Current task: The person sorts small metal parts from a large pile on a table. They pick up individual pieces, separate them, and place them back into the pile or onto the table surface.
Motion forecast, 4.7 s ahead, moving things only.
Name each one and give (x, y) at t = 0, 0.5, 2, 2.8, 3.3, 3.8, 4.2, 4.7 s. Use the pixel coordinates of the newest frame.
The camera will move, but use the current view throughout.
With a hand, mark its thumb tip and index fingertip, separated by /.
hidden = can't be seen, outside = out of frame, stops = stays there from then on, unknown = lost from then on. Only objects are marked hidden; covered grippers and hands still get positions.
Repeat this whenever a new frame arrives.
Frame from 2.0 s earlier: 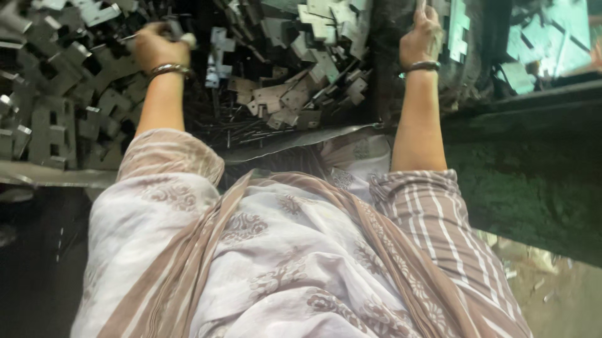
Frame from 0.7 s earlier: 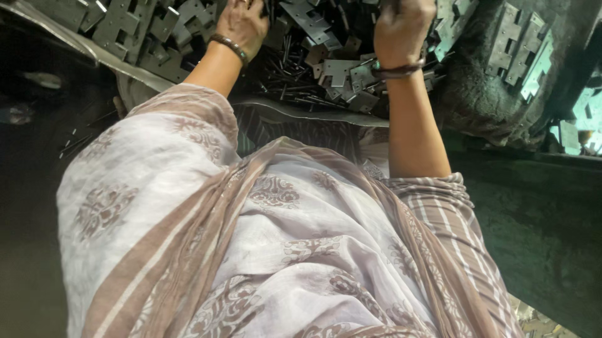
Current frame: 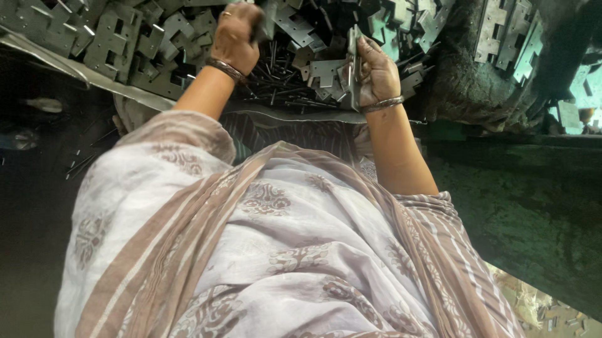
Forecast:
notched metal hinge plate: (266, 19) (281, 66) hidden (285, 80) hidden hidden hidden hidden
notched metal hinge plate: (355, 68) (289, 69) (310, 59) (305, 78) hidden hidden hidden hidden
notched metal hinge plate: hidden hidden hidden hidden hidden (199, 20) (167, 17) (246, 66)
left hand: (251, 28)/(256, 14) (282, 52)/(301, 55) unknown
right hand: (359, 37)/(351, 33) (297, 83)/(285, 52) (310, 77)/(312, 57) (313, 90)/(317, 61) unknown

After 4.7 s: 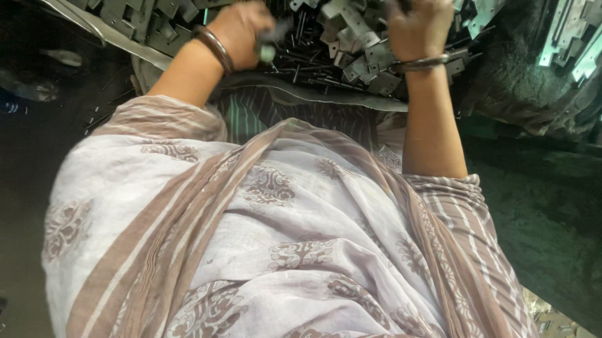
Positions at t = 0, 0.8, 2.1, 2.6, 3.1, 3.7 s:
notched metal hinge plate: (273, 34) (306, 54) hidden hidden hidden hidden
notched metal hinge plate: hidden hidden (215, 4) (249, 28) (255, 47) (261, 68)
left hand: (256, 47)/(265, 34) (298, 6)/(314, 16) (208, 22)/(205, 1) (246, 49)/(240, 31) unknown
right hand: (390, 2)/outside (324, 82)/(325, 47) (370, 58)/(373, 30) unknown

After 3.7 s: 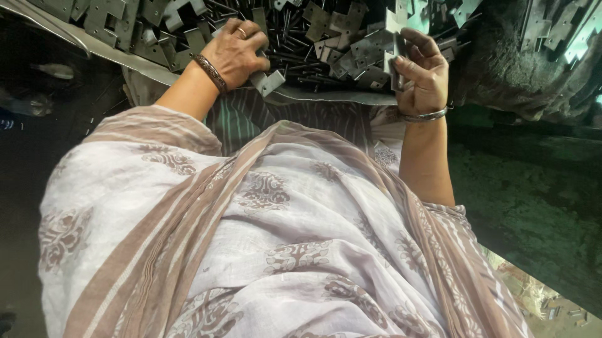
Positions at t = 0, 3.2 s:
notched metal hinge plate: (263, 66) (244, 19)
notched metal hinge plate: (395, 45) (366, 15)
left hand: (252, 63)/(264, 64) outside
right hand: (399, 58)/(408, 30) (368, 40)/(372, 2)

